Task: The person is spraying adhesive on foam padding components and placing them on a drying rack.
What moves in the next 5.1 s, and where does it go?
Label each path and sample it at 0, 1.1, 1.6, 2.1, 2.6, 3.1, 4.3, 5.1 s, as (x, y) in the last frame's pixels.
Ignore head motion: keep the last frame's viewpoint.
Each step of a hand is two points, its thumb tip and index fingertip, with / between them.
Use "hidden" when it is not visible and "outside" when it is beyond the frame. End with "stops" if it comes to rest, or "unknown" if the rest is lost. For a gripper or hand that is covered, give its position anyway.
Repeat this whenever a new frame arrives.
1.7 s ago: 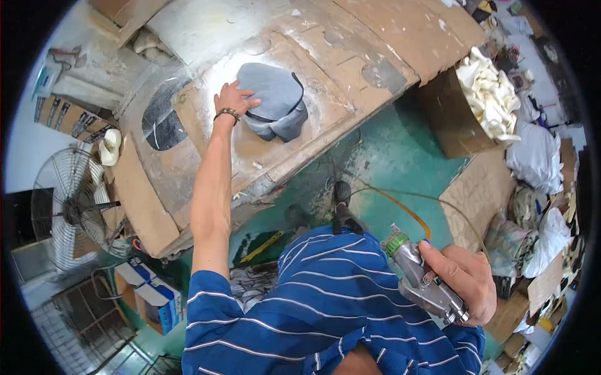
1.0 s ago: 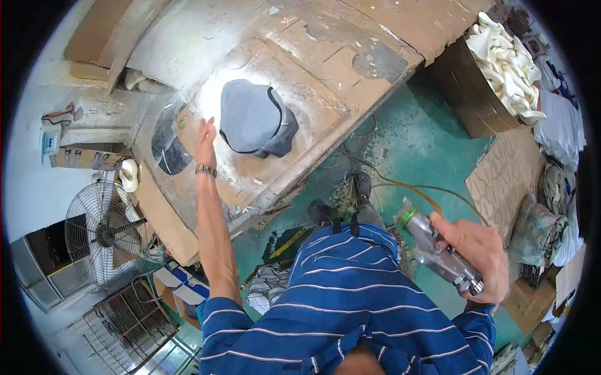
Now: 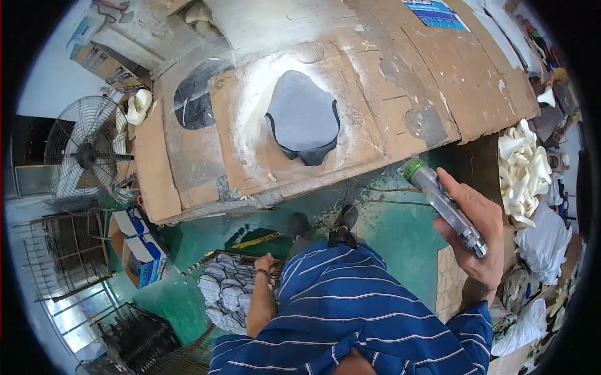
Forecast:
metal spray gun with green collar: (443, 204) (462, 261) (464, 264) (485, 256) (468, 242) (480, 219) (480, 229) (418, 233)
gray foam pad with black trim: (302, 112) (302, 112) (302, 112) (303, 111) (306, 108) (326, 82) (375, 54) (375, 54)
left hand: (269, 252)/(272, 257) (272, 238)/(273, 239) (256, 173)/(251, 165) (283, 132)/(278, 121) (287, 122)/(282, 118) (324, 61)/(316, 58) (305, 152)/(289, 120) (303, 154)/(273, 120)
right hand: (435, 231)/(441, 173) (457, 288)/(470, 230) (457, 274)/(471, 235) (478, 268)/(489, 228) (467, 257)/(470, 212) (474, 235)/(481, 188) (480, 240)/(479, 206) (405, 262)/(426, 191)

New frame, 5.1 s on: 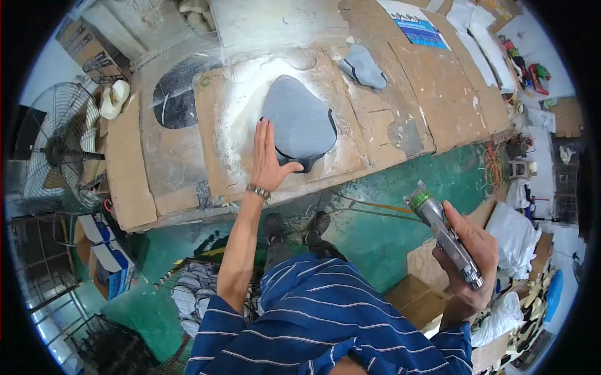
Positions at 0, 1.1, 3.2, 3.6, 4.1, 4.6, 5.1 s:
metal spray gun with green collar: (443, 236) (343, 372) (464, 241) (466, 251) (473, 250) (465, 265) (467, 250)
gray foam pad with black trim: (298, 118) (298, 118) (298, 118) (298, 118) (298, 118) (303, 113) (337, 89)
left hand: (300, 161)/(272, 124) (243, 182)/(245, 175) (249, 254)/(251, 257) (243, 213)/(241, 209) (278, 154)/(272, 139) (284, 129)/(280, 123) (340, 67)/(336, 60)
right hand: (433, 260)/(448, 202) outside/(347, 355) (462, 263)/(466, 215) (458, 276)/(470, 225) (466, 264)/(475, 230) (464, 273)/(469, 240) (466, 269)/(472, 232)

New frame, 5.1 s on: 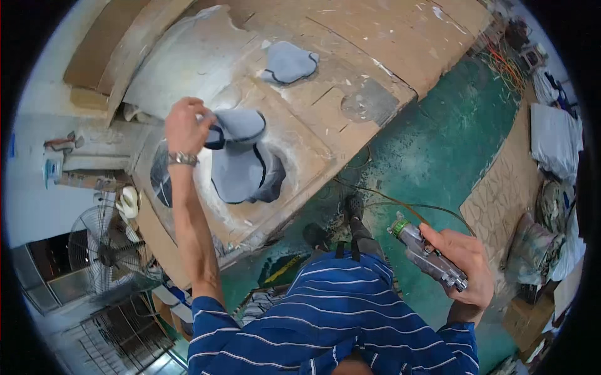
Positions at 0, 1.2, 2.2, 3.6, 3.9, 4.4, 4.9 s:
metal spray gun with green collar: (427, 253) (403, 245) (208, 346) (327, 343) (371, 308) (343, 257) (315, 271)
gray foam pad with black trim: (235, 128) (324, 49) stops
left hand: (212, 118)/(206, 114) (286, 269)/(286, 272) (278, 267)/(279, 264) (227, 178)/(222, 169) (225, 184)/(219, 172) (229, 237)/(226, 231) (276, 275)/(279, 273)
right hand: (436, 278)/(427, 226) (404, 264)/(397, 211) (224, 354)/(187, 322) (333, 352)/(317, 324) (375, 325)/(366, 284) (341, 280)/(336, 216) (326, 296)/(297, 239)

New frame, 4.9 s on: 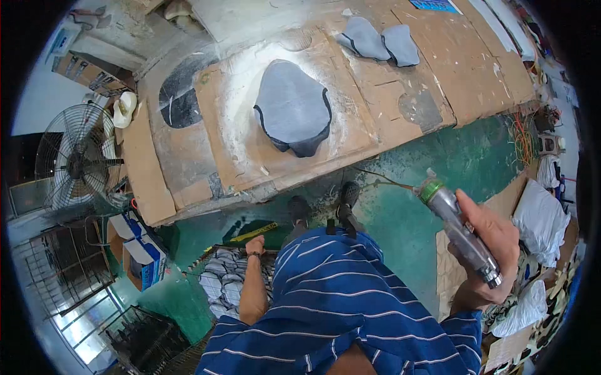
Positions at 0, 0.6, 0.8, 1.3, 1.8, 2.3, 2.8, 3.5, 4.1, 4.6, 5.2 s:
metal spray gun with green collar: (459, 231) (456, 252) (462, 252) (486, 241) (493, 234) (487, 233) (477, 244) (489, 225) (451, 225) (326, 311) (312, 362)
gray foam pad with black trim: (292, 102) (292, 102) (292, 102) (292, 102) (297, 98) (356, 20) (445, 24) (425, 58) stops
left hand: (260, 237)/(264, 236) (255, 202)/(253, 197) (250, 183)/(247, 176) (274, 133)/(267, 120) (270, 113)/(267, 112) outside (431, 25)/(425, 19) (320, 195)/(317, 191) (276, 233)/(279, 232) (262, 213)/(262, 210) (263, 126)/(257, 111)
right hand: (448, 258)/(460, 196) (449, 271)/(466, 211) (453, 266)/(464, 218) (479, 255)/(488, 212) (484, 250)/(498, 204) (483, 252)/(494, 209) (474, 261)/(483, 228) (487, 240)/(488, 203) (446, 238)/(455, 180) (336, 317)/(321, 270) (317, 368)/(310, 344)

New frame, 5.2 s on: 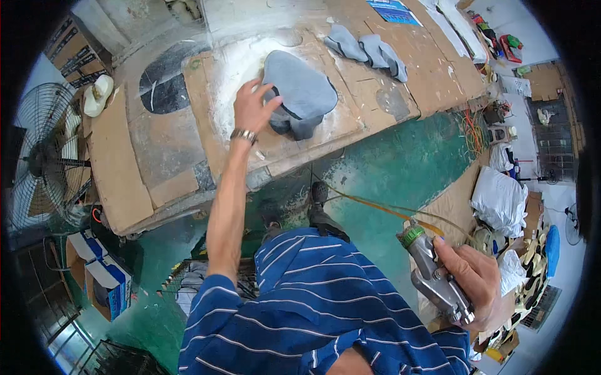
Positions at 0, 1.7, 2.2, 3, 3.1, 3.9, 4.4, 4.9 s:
metal spray gun with green collar: (434, 273) (477, 169) (481, 174) (488, 173) (487, 178) (475, 187) (475, 170) (473, 150)
gray foam pad with black trim: (300, 84) (326, 76) (326, 76) (311, 81) (314, 79) (386, 80) stops
left hand: (274, 102)/(267, 89) (241, 191)/(236, 186) (246, 178)/(242, 172) (288, 109)/(285, 97) (289, 102)/(286, 93) (393, 103)/(387, 85) (297, 198)/(289, 192) (264, 237)/(266, 236)
right hand: (428, 290)/(440, 236) (477, 182)/(474, 141) (481, 188)/(474, 149) (487, 187)/(485, 155) (487, 188)/(485, 154) (475, 203)/(476, 170) (476, 184)/(473, 149) (473, 163)/(466, 123)

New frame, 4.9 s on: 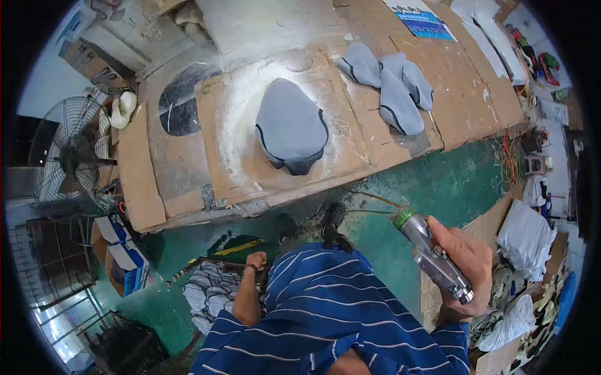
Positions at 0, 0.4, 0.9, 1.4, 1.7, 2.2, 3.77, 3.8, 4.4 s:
metal spray gun with green collar: (431, 253) (350, 310) (294, 372) (364, 350) (414, 316) (455, 258) (447, 282) (451, 279) (466, 270)
gray foam pad with black trim: (291, 120) (291, 120) (291, 120) (294, 119) (290, 121) (285, 122) (292, 122) (292, 122) (307, 118)
left hand: (264, 255)/(267, 254) (257, 236)/(257, 234) (244, 187)/(245, 181) (274, 135)/(271, 119) (267, 136)/(266, 120) (260, 147)/(263, 128) (264, 149)/(258, 133) (269, 145)/(263, 129) (287, 121)/(285, 114)
right hand: (425, 268)/(436, 214) (351, 317)/(353, 269) outside/(296, 353) (367, 356)/(378, 326) (411, 327)/(425, 288) (451, 274)/(459, 231) (445, 283)/(453, 250) (446, 284)/(453, 251) (461, 282)/(473, 243)

